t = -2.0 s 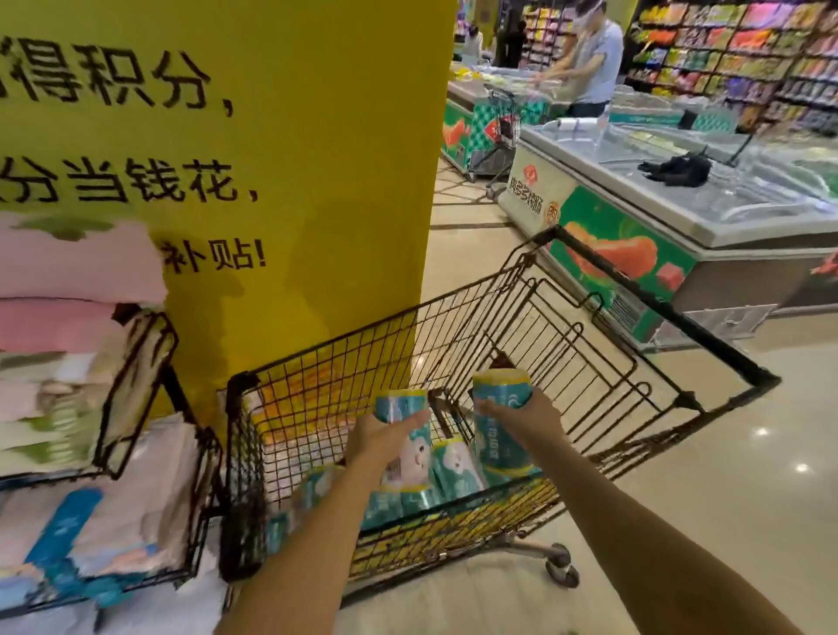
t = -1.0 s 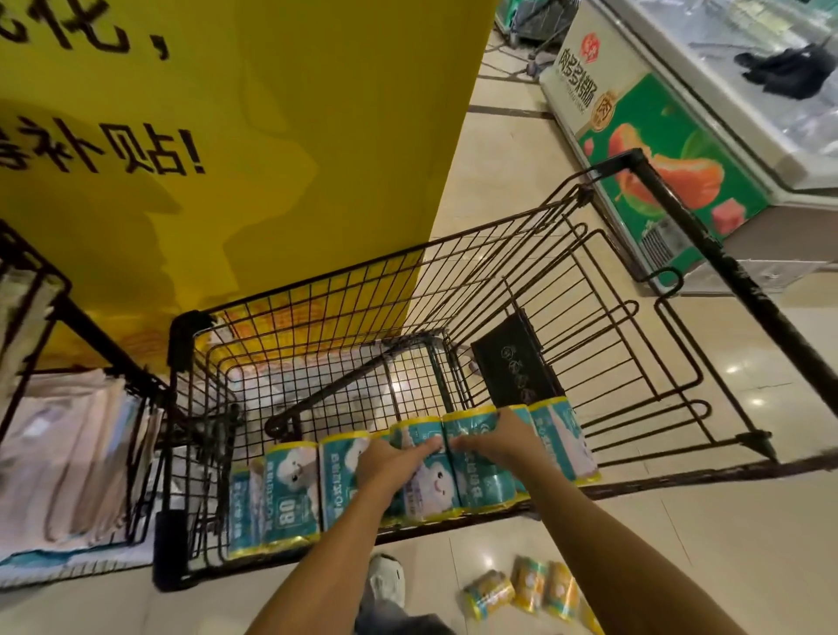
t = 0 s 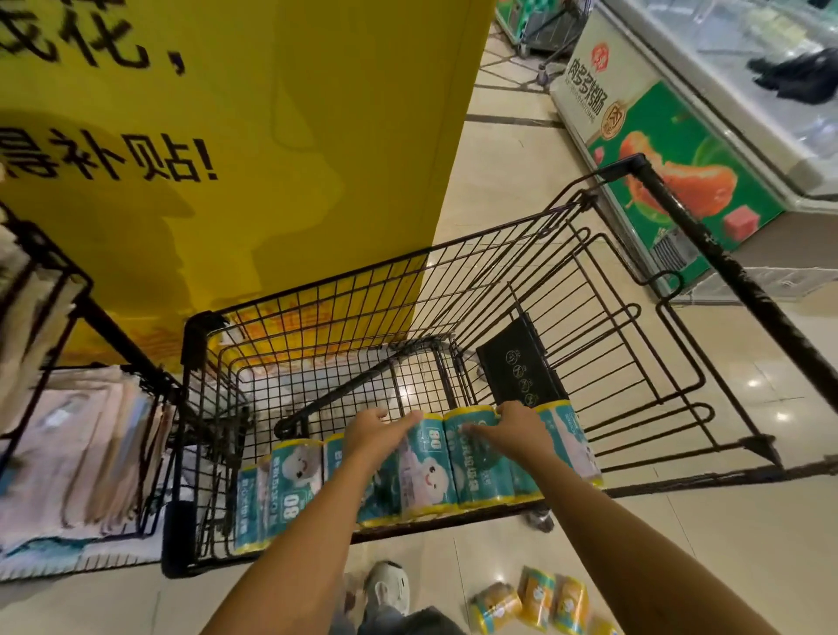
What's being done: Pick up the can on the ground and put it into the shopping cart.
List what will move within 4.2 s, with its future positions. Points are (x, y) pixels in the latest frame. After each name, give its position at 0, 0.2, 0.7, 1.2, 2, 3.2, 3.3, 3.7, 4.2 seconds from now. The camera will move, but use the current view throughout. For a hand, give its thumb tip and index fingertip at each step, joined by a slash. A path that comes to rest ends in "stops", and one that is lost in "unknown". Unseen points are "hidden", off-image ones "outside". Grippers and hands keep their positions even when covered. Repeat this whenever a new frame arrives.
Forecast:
left hand: (422, 408)/(390, 412) (408, 362)/(398, 378) (467, 233)/(441, 196) outside/(801, 506) unknown
right hand: (462, 422)/(493, 421) (470, 374)/(494, 373) (559, 278)/(595, 253) outside unknown

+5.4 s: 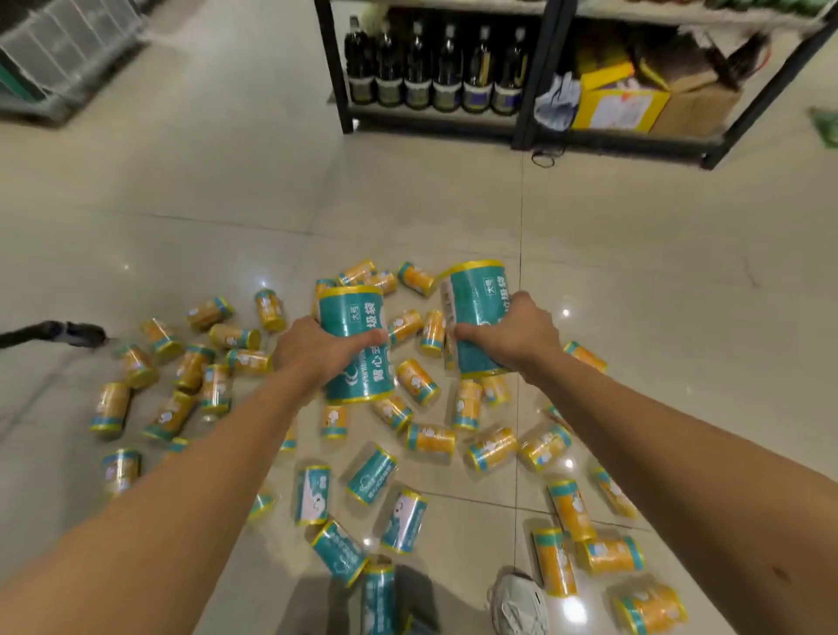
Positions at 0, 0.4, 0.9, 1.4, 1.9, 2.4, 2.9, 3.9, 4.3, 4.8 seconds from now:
teal can with yellow ends: (355, 343) outside hidden hidden hidden hidden hidden outside outside outside
teal can with yellow ends: (477, 318) outside hidden hidden hidden hidden outside outside outside outside
left hand: (392, 332)/(350, 336) outside unknown
right hand: (451, 323)/(498, 307) outside unknown

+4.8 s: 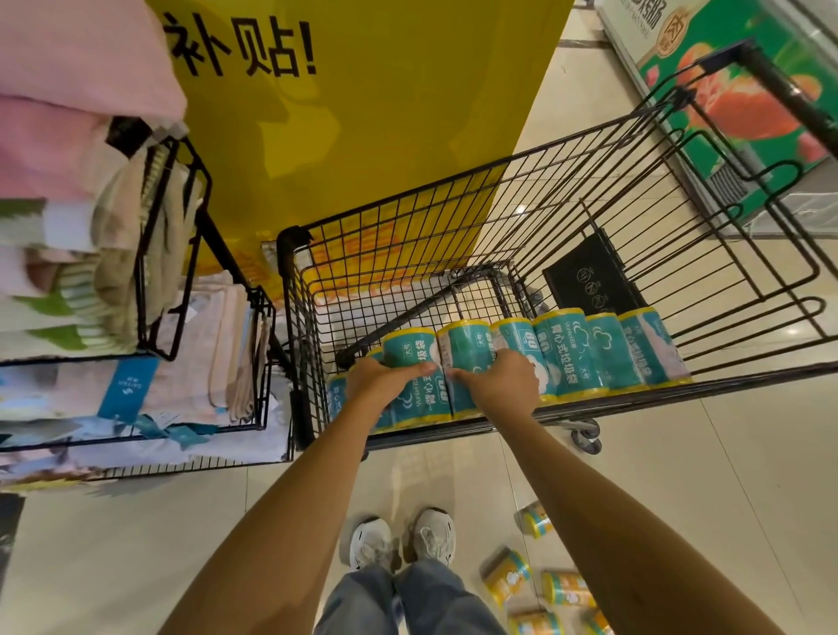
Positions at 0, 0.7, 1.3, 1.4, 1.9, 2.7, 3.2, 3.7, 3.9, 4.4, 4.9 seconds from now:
left hand: (432, 364)/(403, 369) (429, 367)/(405, 370) (435, 298)/(397, 273) (456, 261)/(419, 229) (698, 143)/(672, 64) outside unknown
right hand: (449, 367)/(488, 361) (454, 364)/(488, 362) (490, 301)/(515, 288) (511, 266)/(537, 249) (754, 158)/(794, 128) outside unknown

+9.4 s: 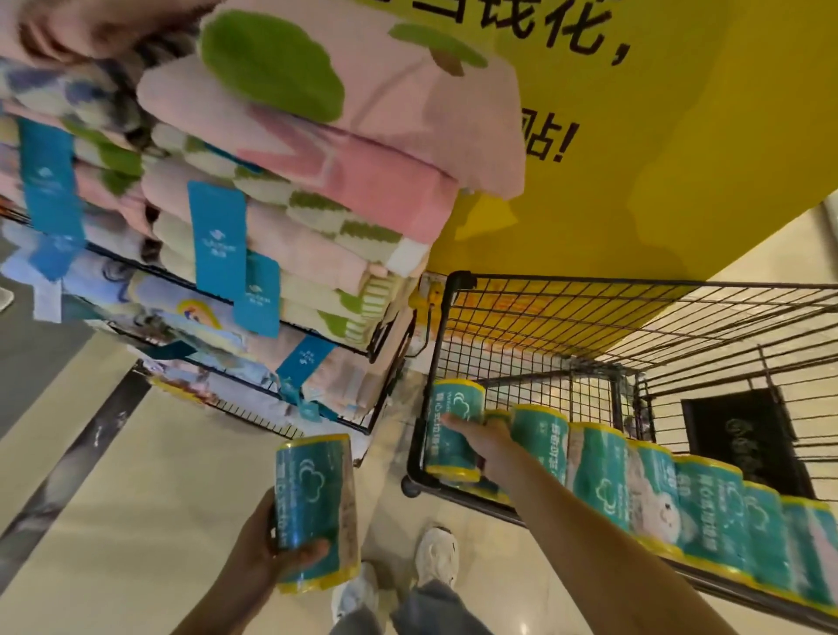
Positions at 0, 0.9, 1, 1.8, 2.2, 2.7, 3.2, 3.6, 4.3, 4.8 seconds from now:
teal can with yellow ends: (317, 511) (290, 519) (283, 521) (303, 524) (313, 525) (400, 431) (463, 382) (461, 401) (455, 434) (458, 440)
teal can with yellow ends: (454, 429) (449, 430) (450, 430) (445, 429) (446, 430) (456, 452) (456, 452) (456, 452) hidden hidden
left hand: (329, 609)/(324, 501) (284, 595)/(298, 507) (275, 597)/(292, 509) unknown
right hand: (437, 417)/(460, 427) (436, 418)/(475, 431) (436, 419)/(474, 432) (442, 422)/(466, 423) (447, 419)/(465, 423) (482, 365)/(510, 360) (633, 326)/(673, 312) (647, 323)/(679, 300) (614, 312)/(644, 282) (584, 342)/(609, 316)

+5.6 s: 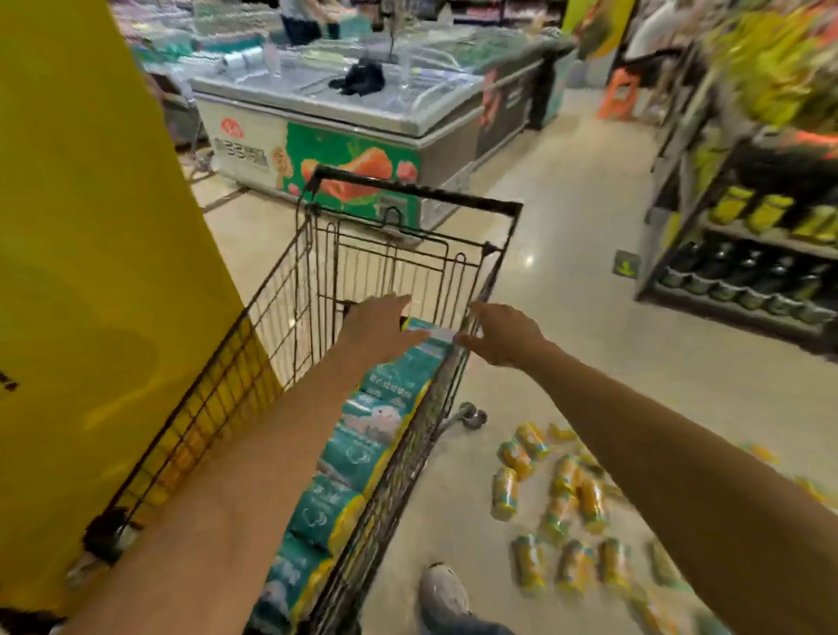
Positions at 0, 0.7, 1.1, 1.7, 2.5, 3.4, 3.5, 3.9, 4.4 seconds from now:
left hand: (430, 327)/(408, 291) outside outside outside outside/(778, 623) outside outside outside outside
right hand: (453, 332)/(471, 302) outside outside outside outside outside outside outside outside

